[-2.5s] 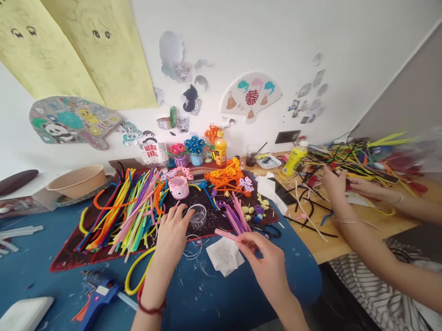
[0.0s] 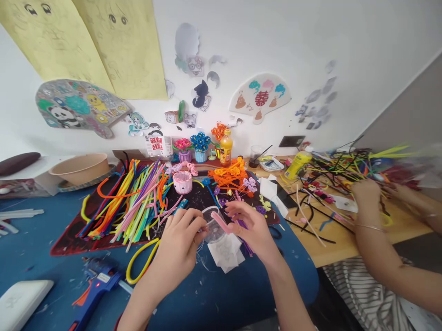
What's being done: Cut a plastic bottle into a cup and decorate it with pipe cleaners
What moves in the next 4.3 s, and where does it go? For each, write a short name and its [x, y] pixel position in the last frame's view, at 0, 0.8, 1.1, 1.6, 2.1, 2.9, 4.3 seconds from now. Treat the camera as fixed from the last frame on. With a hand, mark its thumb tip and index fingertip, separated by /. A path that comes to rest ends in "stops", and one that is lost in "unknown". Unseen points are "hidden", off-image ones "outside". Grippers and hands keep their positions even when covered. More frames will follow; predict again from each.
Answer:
clear plastic cup: [211, 225] [209, 226] [213, 237] [211, 242] [211, 240] [214, 245] [213, 286]
short pink pipe cleaner strip: [220, 222] [216, 223] [221, 231] [221, 234] [219, 233] [224, 238] [226, 284]
left hand: [201, 229]/[206, 235] [200, 228]/[202, 237] [204, 234]/[206, 242] [208, 234]/[209, 243] [206, 233]/[202, 243] [210, 236]/[205, 247] [208, 276]/[201, 289]
right hand: [226, 224]/[227, 209] [226, 222]/[230, 227] [225, 225]/[222, 196] [213, 231]/[213, 204] [217, 241]/[211, 207] [218, 244]/[212, 209] [222, 319]/[214, 228]

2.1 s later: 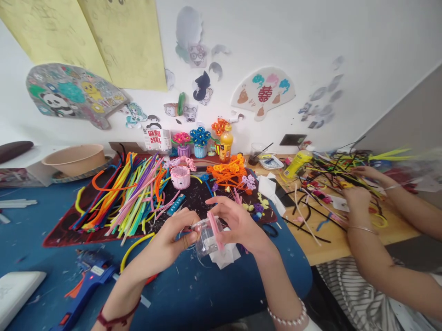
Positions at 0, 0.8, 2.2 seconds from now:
clear plastic cup: [207, 237] [210, 242] [207, 288]
short pink pipe cleaner strip: [215, 231] [220, 236] [221, 284]
left hand: [202, 230]/[198, 239] [206, 233]/[201, 244] [202, 275]/[194, 287]
right hand: [213, 239]/[208, 204] [214, 242]/[209, 206] [215, 319]/[210, 226]

